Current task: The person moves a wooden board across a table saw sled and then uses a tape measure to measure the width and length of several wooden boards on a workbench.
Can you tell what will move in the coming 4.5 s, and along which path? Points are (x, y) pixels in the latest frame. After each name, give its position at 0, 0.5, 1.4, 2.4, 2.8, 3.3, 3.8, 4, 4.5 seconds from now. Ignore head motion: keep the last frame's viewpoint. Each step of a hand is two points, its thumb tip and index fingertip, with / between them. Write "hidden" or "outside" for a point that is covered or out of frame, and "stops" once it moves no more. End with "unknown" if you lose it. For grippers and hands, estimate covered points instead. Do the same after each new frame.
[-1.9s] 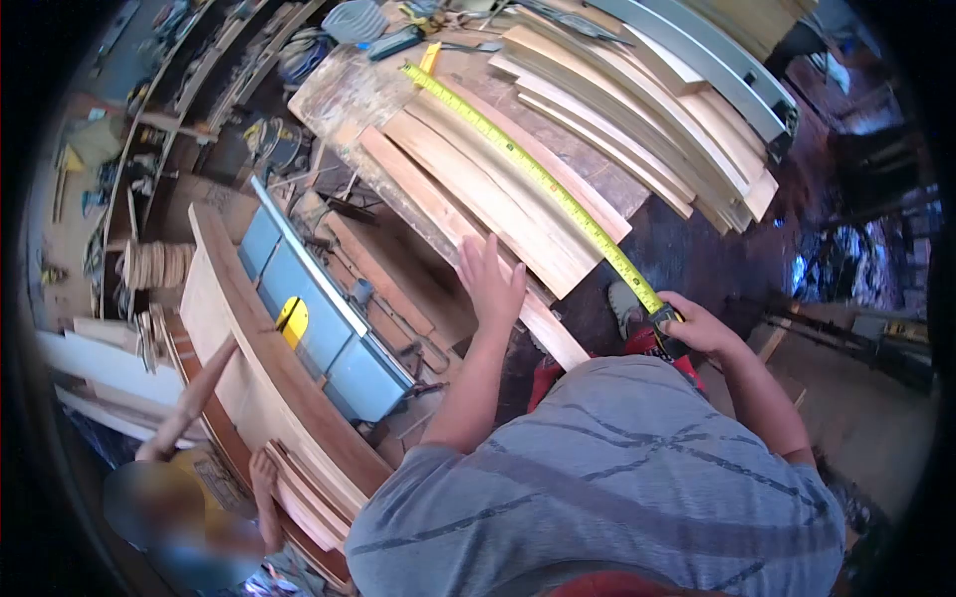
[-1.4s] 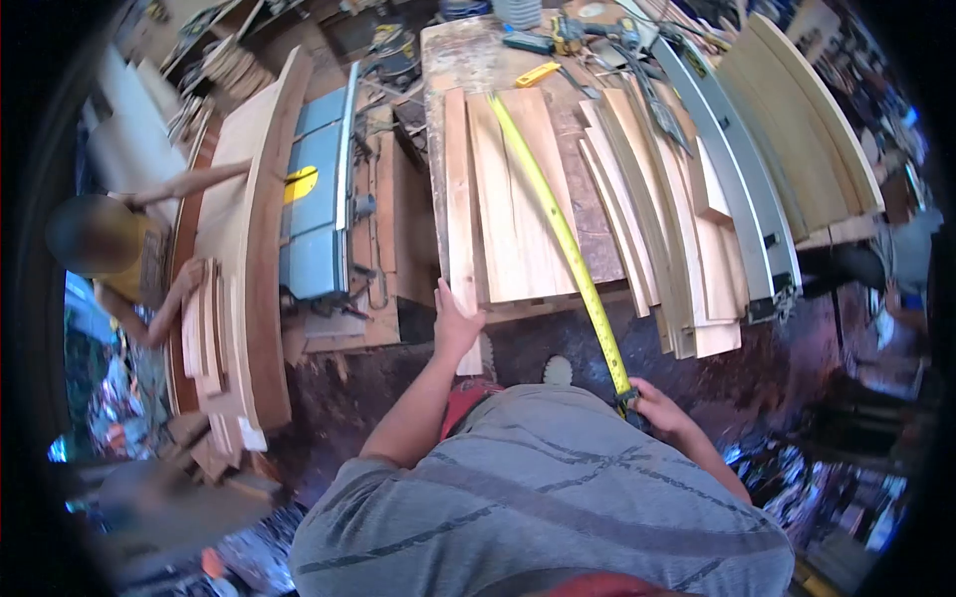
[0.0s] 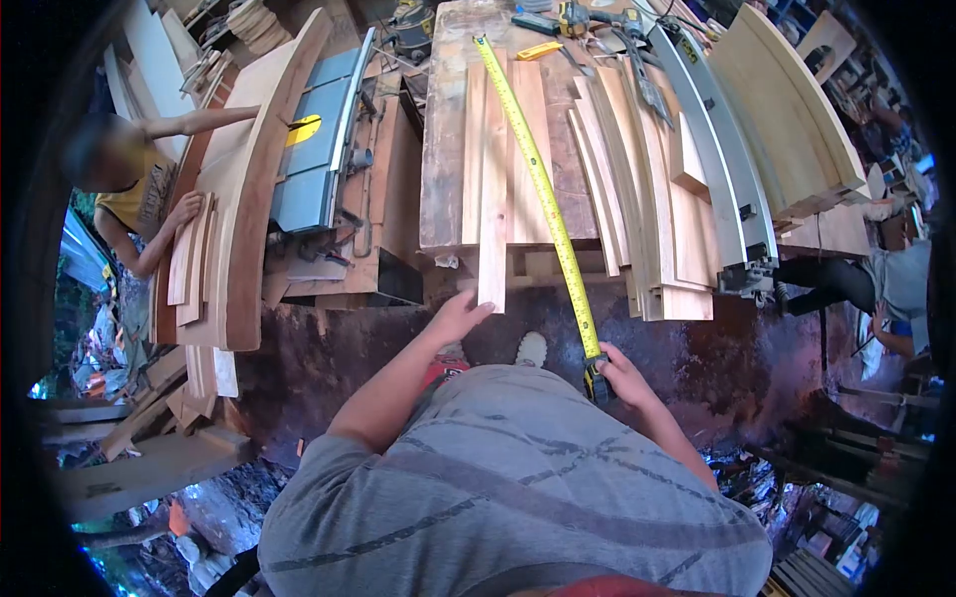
yellow and black tape measure: (597, 381) (529, 411) (434, 342) (448, 296) (420, 336) (571, 275) (572, 292) (593, 284) (584, 267)
long narrow wooden strip: (494, 179) (538, 162) stops
short narrow wooden strip: hidden (228, 275) (228, 275) (225, 266) (215, 274) (398, 178) (527, 145) (541, 145) (472, 178)
left hand: (491, 308)/(488, 298) (401, 357)/(398, 343) (353, 368)/(351, 362) (225, 305)/(213, 301) (207, 304)/(205, 292) (386, 223)/(390, 202) (527, 169)/(527, 164) (537, 168)/(536, 162) (465, 220)/(462, 198)
right hand: (596, 365)/(591, 349) (529, 395)/(528, 375) (436, 311)/(430, 311) (448, 267)/(445, 265) (421, 313)/(428, 297) (573, 242)/(570, 242) (584, 272)/(576, 258) (605, 266)/(596, 251) (594, 245)/(584, 233)

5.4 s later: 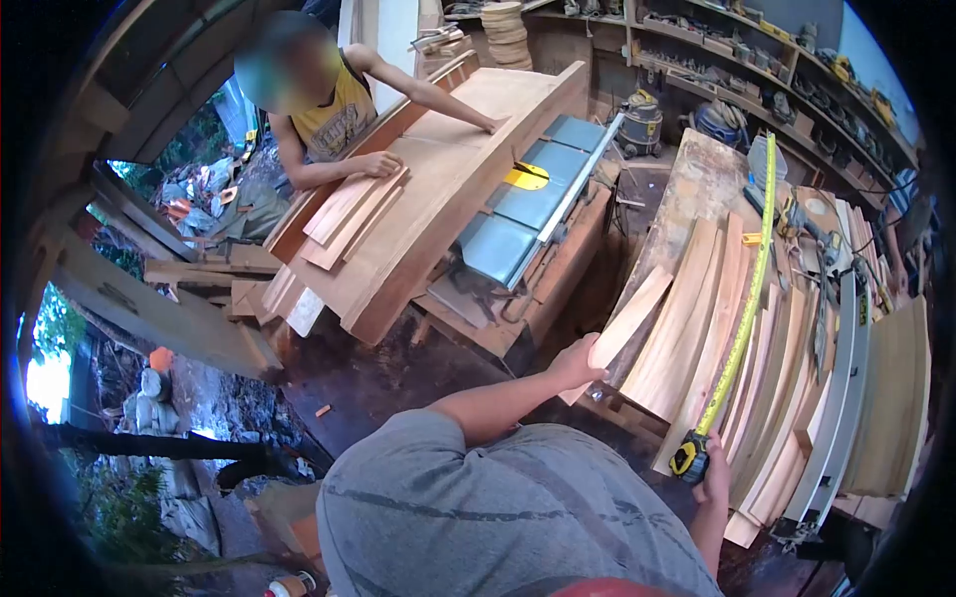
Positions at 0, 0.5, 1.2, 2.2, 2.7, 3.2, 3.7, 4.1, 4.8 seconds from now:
yellow and black tape measure: (690, 458) (691, 455) (685, 461) (617, 546) (637, 481) (555, 415) (454, 417) (462, 446) (600, 475)
short narrow wooden strip: (617, 333) (612, 332) (651, 330) (690, 323) (699, 323) stops
wide pale wooden board: (341, 206) (341, 206) (341, 206) (341, 206) (341, 206) (341, 206) (348, 203) (329, 208) (594, 357)
left hand: (605, 375)/(597, 336) (598, 355)/(580, 353) (639, 348)/(631, 353) (661, 396)/(683, 354) (593, 387)/(607, 364) (362, 303)/(355, 286) (317, 219)/(318, 224) (304, 223)/(311, 228) (534, 367)/(537, 377)
right hand: (711, 442)/(704, 427) (715, 435)/(704, 423) (704, 446)/(697, 431) (618, 538)/(623, 527) (648, 470)/(651, 448) (561, 407)/(571, 381) (450, 417)/(466, 395) (468, 433)/(479, 420) (618, 458)/(610, 445)

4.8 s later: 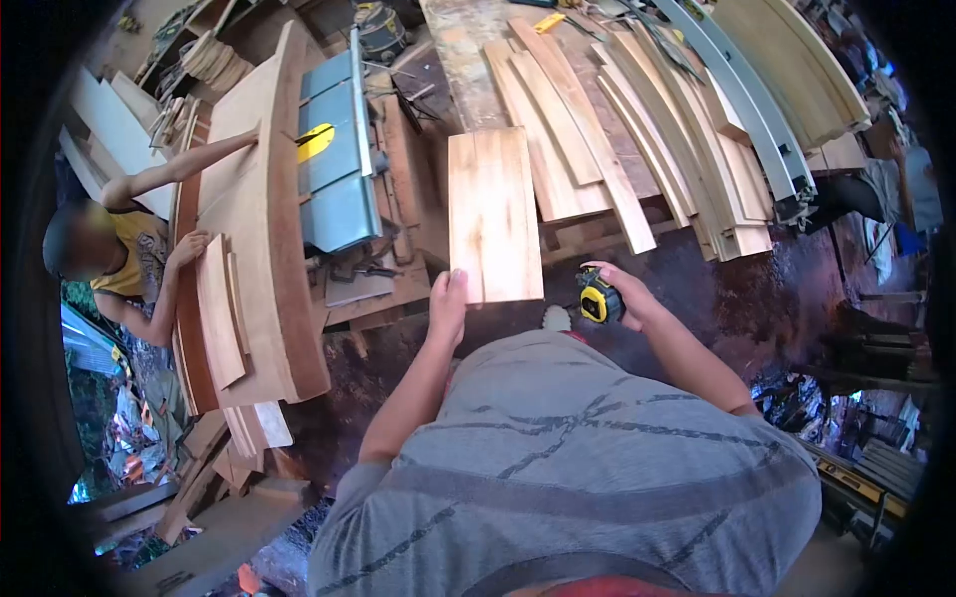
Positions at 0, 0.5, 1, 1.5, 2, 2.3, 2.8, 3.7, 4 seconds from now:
yellow and black tape measure: (599, 298) (608, 285) (518, 251) (587, 340) (553, 300) (557, 358) (601, 352) (721, 228) (714, 227)
wide pale wooden board: (494, 213) (518, 192) (493, 189) (493, 189) (493, 189) (493, 189) (493, 189) (515, 197) (511, 200)
left hand: (456, 271)/(467, 276) (490, 242)/(492, 243) (499, 251)/(490, 249) (518, 167)/(502, 141) (526, 199)/(524, 170) (526, 200)/(526, 170) (491, 227)/(478, 198) (496, 239)/(478, 217) (481, 237)/(471, 221)
right hand: (599, 272)/(582, 269) (600, 277)/(595, 256) (521, 271)/(524, 232) (582, 313)/(578, 307) (551, 270)/(554, 276) (550, 334)/(569, 332) (596, 341)/(607, 327) (714, 227)/(704, 216) (707, 227)/(700, 208)

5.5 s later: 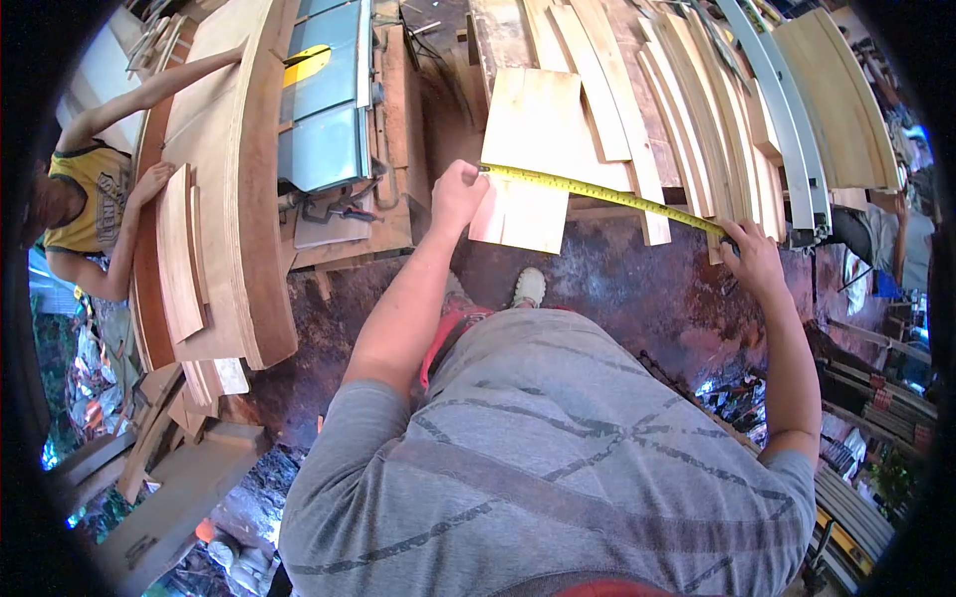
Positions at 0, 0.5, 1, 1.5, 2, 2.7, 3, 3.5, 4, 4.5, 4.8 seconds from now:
yellow and black tape measure: (729, 243) (730, 245) (732, 247) (730, 247) (730, 245) (730, 246) (729, 245) (732, 252) (682, 299) (674, 294) (689, 292)
wide pale wooden board: (527, 158) (528, 157) (529, 157) (529, 156) (530, 156) (530, 156) (530, 156) (528, 156) (527, 159) (550, 99) (598, 68)
left hand: (485, 178)/(472, 175) (497, 181)/(472, 173) (509, 184)/(472, 156) (517, 184)/(476, 143) (525, 184)/(484, 139) unknown
right hand: (726, 247)/(723, 222) (727, 247)/(724, 222) (725, 248)/(724, 223) (727, 250)/(724, 223) (728, 249)/(724, 222) (726, 249)/(725, 222) (726, 249)/(724, 222) (727, 250)/(723, 226) (686, 279)/(685, 254) (683, 275)/(686, 250) (698, 275)/(700, 250)

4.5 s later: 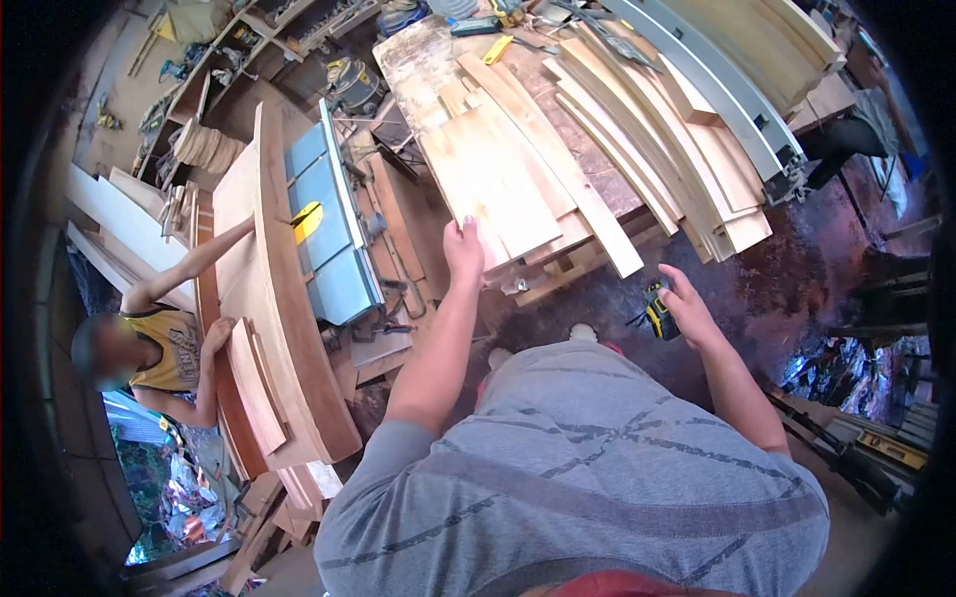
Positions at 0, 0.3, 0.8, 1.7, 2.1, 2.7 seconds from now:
yellow and black tape measure: (660, 313) (674, 305) (648, 316) (367, 447) (337, 456) (343, 439)
wide pale wooden board: (490, 187) (514, 140) stops
wide pinkish wooden board: (255, 387) (255, 387) (255, 387) (255, 387) (264, 387) (294, 425)
left hand: (466, 217)/(469, 217) (490, 169)/(494, 174) (503, 289)/(495, 276) (269, 465)/(276, 459) (258, 424)/(262, 426) (286, 472)/(289, 462)
right hand: (660, 292)/(659, 266) (675, 285)/(672, 259) (647, 291)/(628, 288) (371, 460)/(355, 433) (334, 465)/(329, 437) (344, 450)/(336, 421)

